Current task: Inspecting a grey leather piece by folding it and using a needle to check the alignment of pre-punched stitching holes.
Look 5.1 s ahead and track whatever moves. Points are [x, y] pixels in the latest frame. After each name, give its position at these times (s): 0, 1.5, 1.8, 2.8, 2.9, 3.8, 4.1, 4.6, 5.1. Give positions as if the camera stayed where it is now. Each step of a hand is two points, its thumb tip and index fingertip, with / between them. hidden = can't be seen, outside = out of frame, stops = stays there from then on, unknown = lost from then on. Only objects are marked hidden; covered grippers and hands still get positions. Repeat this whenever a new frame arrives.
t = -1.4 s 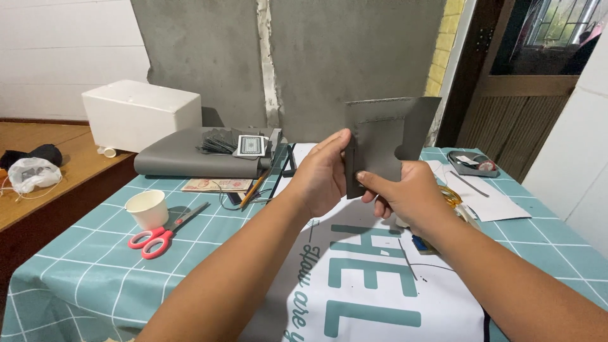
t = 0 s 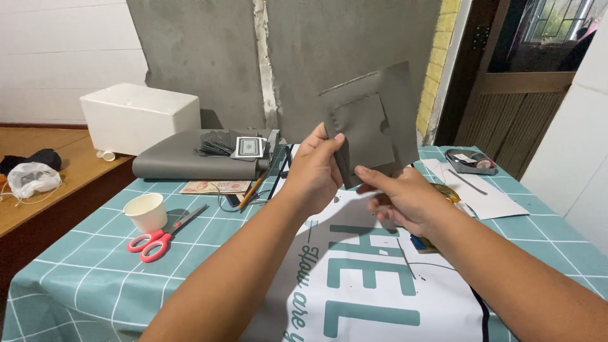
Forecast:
grey leather piece with pocket: [369, 125] [386, 113] [384, 118] [373, 116] [374, 116] [370, 107] [366, 108] [376, 137] [390, 143]
left hand: [343, 136]/[352, 123] [369, 166]/[364, 149] [362, 164]/[365, 156] [320, 119]/[351, 133] [308, 117]/[348, 132] [372, 154]/[372, 154] [355, 152]/[359, 151] [354, 167]/[357, 162] [350, 165]/[351, 158]
right hand: [354, 167]/[359, 189] [399, 150]/[405, 136] [407, 144]/[416, 136] [404, 146]/[411, 134] [403, 146]/[410, 135] [382, 149]/[397, 142] [397, 142]/[415, 125] [400, 148]/[425, 119] [400, 158]/[403, 146]

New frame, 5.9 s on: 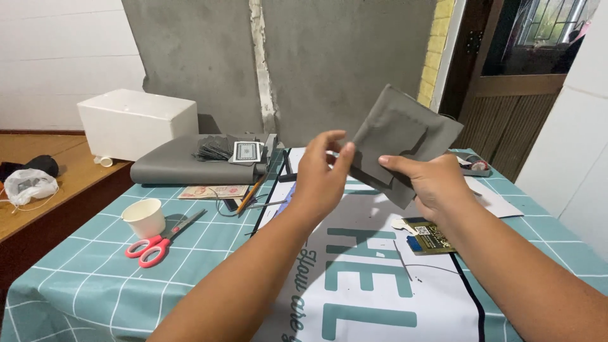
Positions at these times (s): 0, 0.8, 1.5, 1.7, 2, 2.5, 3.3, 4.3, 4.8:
grey leather piece with pocket: [401, 143] [415, 133] [414, 130] [398, 135] [354, 131] [364, 179] [376, 152] [351, 164] [288, 135]
left hand: [349, 145]/[343, 136] [353, 160]/[354, 162] [366, 147]/[354, 148] [352, 141]/[352, 141] [320, 125]/[319, 124] [351, 149]/[351, 155] [344, 154]/[345, 152] [353, 149]/[339, 144] [280, 123]/[276, 121]
right hand: [378, 159]/[392, 154] [389, 140]/[397, 139] [391, 141]/[395, 134] [380, 148]/[381, 144] [438, 124]/[430, 123] [372, 170]/[374, 161] [400, 140]/[400, 141] [427, 129]/[397, 137] [495, 119]/[477, 127]

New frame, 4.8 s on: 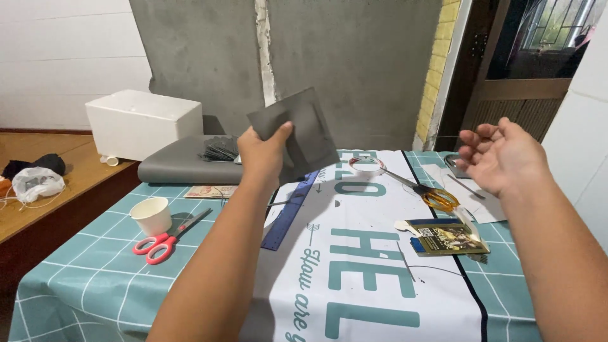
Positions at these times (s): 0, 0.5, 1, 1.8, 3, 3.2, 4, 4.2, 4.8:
grey leather piece with pocket: [295, 136] [252, 129] [233, 133] [259, 134] [361, 174] [360, 174] [338, 151] [341, 153] [347, 157]
sewing needle with thread: hidden hidden hidden [525, 115] [402, 159] [399, 161] [380, 151] [383, 147] [405, 166]
left hand: [288, 124]/[283, 122] [239, 117]/[234, 119] [222, 125]/[212, 133] [249, 124]/[240, 127] [380, 154]/[369, 151] [373, 161]/[357, 158] [346, 131]/[324, 135] [347, 135]/[329, 136] [354, 140]/[341, 140]
right hand: [503, 123]/[484, 130] [520, 117]/[509, 128] [492, 128]/[495, 138] [579, 109]/[546, 115] [388, 150]/[405, 166] [386, 152]/[404, 168] [386, 153]/[385, 153] [395, 145]/[388, 157] [384, 149]/[379, 163]

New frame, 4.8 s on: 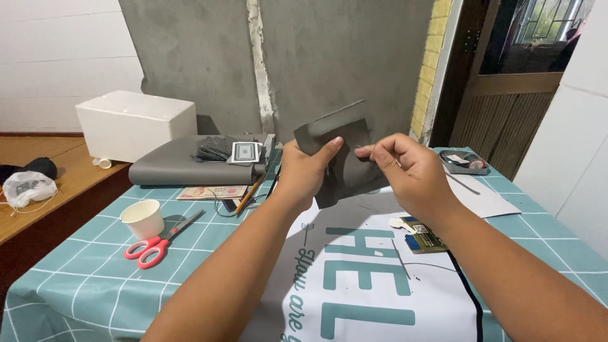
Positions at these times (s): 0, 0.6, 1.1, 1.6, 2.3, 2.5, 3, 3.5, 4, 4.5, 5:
grey leather piece with pocket: [339, 154] [329, 144] [327, 144] [324, 143] [331, 145] [332, 145] [332, 145] [332, 145] [333, 146] [338, 143] [342, 139]
sewing needle with thread: [395, 161] [406, 118] [400, 131] [380, 149] [371, 152] stops
left hand: [345, 137]/[332, 137] [330, 125]/[315, 125] [330, 124]/[311, 125] [335, 127]/[314, 126] [341, 128]/[326, 123] [341, 129]/[328, 124] [340, 127]/[330, 125] [341, 129]/[328, 130] [341, 129]/[330, 131] [344, 128]/[337, 136] [346, 129]/[339, 152]
right hand: [375, 145]/[370, 159] [414, 124]/[413, 131] [404, 129]/[402, 131] [384, 144]/[378, 143] [378, 154]/[370, 165] [381, 154]/[372, 164] stops

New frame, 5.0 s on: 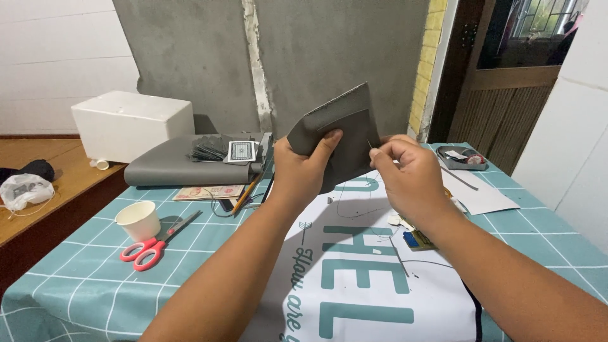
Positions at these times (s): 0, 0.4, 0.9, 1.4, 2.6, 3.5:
grey leather piece with pocket: [337, 136] [349, 133] [355, 133] [356, 133] [334, 136] [361, 135]
sewing needle with thread: [370, 145] [369, 145] [370, 146] [372, 148] [367, 144] [369, 159]
left hand: [342, 126]/[335, 150] [341, 134]/[336, 155] [352, 136]/[344, 155] [355, 135]/[347, 153] [329, 124]/[328, 136] [350, 143]/[339, 162]
right hand: [379, 153]/[372, 162] [376, 153]/[367, 154] [375, 153]/[370, 147] [375, 156]/[371, 148] [370, 148]/[363, 158] [380, 161]/[371, 154]

